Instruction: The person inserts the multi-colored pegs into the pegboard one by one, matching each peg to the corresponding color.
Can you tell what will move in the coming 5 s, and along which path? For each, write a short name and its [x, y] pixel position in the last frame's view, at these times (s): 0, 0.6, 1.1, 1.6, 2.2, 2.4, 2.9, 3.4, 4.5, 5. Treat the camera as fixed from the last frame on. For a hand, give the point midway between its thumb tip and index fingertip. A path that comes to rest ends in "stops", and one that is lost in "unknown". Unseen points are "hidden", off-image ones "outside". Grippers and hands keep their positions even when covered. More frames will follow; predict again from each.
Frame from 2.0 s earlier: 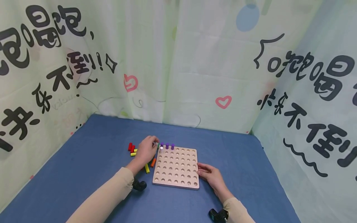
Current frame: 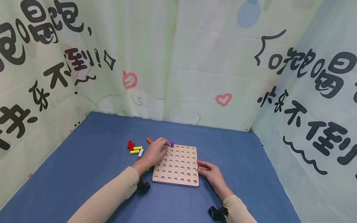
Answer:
white peg: [141, 152] [141, 152] [141, 152] hidden hidden hidden [143, 150] hidden [150, 143] [163, 142]
left hand: [174, 146] [174, 147] [171, 146] [163, 146] [153, 149] [151, 149] [150, 150] [149, 152] [160, 142] [171, 141]

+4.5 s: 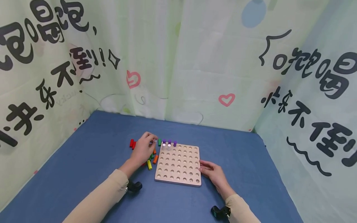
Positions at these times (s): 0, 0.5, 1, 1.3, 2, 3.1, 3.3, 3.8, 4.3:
white peg: [153, 142] [166, 141] [172, 142] [174, 145] hidden [175, 147] stops
left hand: [163, 141] [173, 141] [179, 142] [180, 143] [180, 146] [174, 146] [171, 145] [160, 141] [153, 142]

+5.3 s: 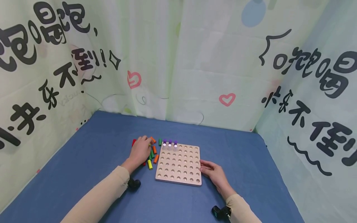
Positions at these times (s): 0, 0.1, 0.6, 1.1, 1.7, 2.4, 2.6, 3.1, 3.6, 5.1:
yellow peg: hidden hidden [157, 142] [160, 145] [163, 148] stops
left hand: [157, 144] [159, 144] [165, 143] [169, 146] [170, 147] [171, 149] [171, 150] [169, 151] [166, 155] [161, 169]

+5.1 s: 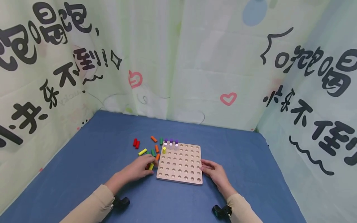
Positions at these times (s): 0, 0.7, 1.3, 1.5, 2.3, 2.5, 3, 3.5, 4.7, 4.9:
yellow peg: [151, 167] [159, 156] [166, 147] [168, 147] [170, 150] stops
left hand: [162, 168] [167, 156] [173, 148] [174, 147] [176, 148] [176, 149] [175, 150] [171, 148] [151, 152] [150, 152]

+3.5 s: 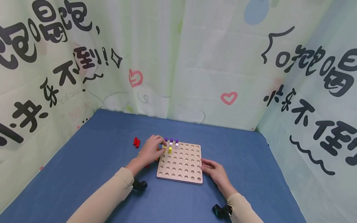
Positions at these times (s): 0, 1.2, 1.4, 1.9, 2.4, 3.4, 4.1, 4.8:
yellow peg: hidden [143, 150] [143, 150] [143, 151] [151, 147] [176, 146] [176, 150] [176, 151]
left hand: [171, 147] [151, 151] [150, 151] [150, 149] [160, 146] [182, 146] stops

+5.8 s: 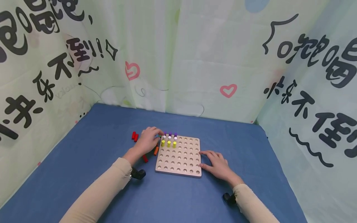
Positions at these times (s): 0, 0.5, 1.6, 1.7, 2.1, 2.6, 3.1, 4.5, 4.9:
orange peg: [155, 142] [155, 142] [157, 140] [157, 141] [159, 142] [161, 146] stops
left hand: [167, 136] [164, 140] [164, 140] [164, 141] [166, 143] [168, 144] [168, 146] [164, 149] [164, 148]

